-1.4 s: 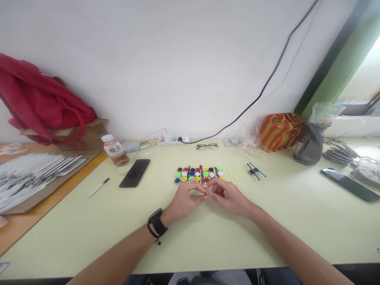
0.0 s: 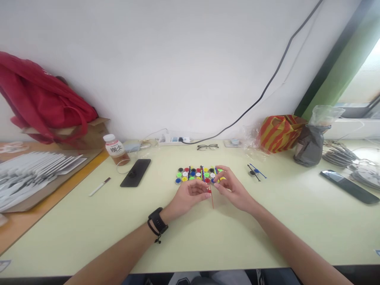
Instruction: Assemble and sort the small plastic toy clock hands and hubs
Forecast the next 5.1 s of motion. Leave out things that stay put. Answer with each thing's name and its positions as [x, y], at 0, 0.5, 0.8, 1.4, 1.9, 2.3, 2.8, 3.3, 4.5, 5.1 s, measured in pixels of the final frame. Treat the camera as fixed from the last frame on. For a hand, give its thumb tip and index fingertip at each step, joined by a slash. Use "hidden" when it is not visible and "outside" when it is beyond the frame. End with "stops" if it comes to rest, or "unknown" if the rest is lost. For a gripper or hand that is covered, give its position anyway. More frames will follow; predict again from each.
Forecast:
red toy clock hand with hub: [211, 192] [210, 190] [211, 189] [209, 189] [208, 188] [207, 187] [208, 187] [207, 187] [208, 188] [215, 186]
left hand: [211, 197]/[209, 190] [210, 194]/[208, 188] [209, 192]/[208, 186] [209, 192]/[207, 186] [208, 190]/[206, 184] [208, 190]/[205, 184] [208, 189]/[205, 183] [208, 190]/[206, 186] [208, 188]/[205, 187] [212, 196]/[211, 187]
right hand: [217, 185]/[214, 172] [218, 182]/[227, 159] [218, 182]/[214, 167] [211, 191]/[213, 187] [216, 186]/[219, 161] [219, 186]/[226, 200] [215, 190]/[211, 173] [216, 182]/[221, 195] [212, 189]/[214, 196] [217, 184]/[217, 189]

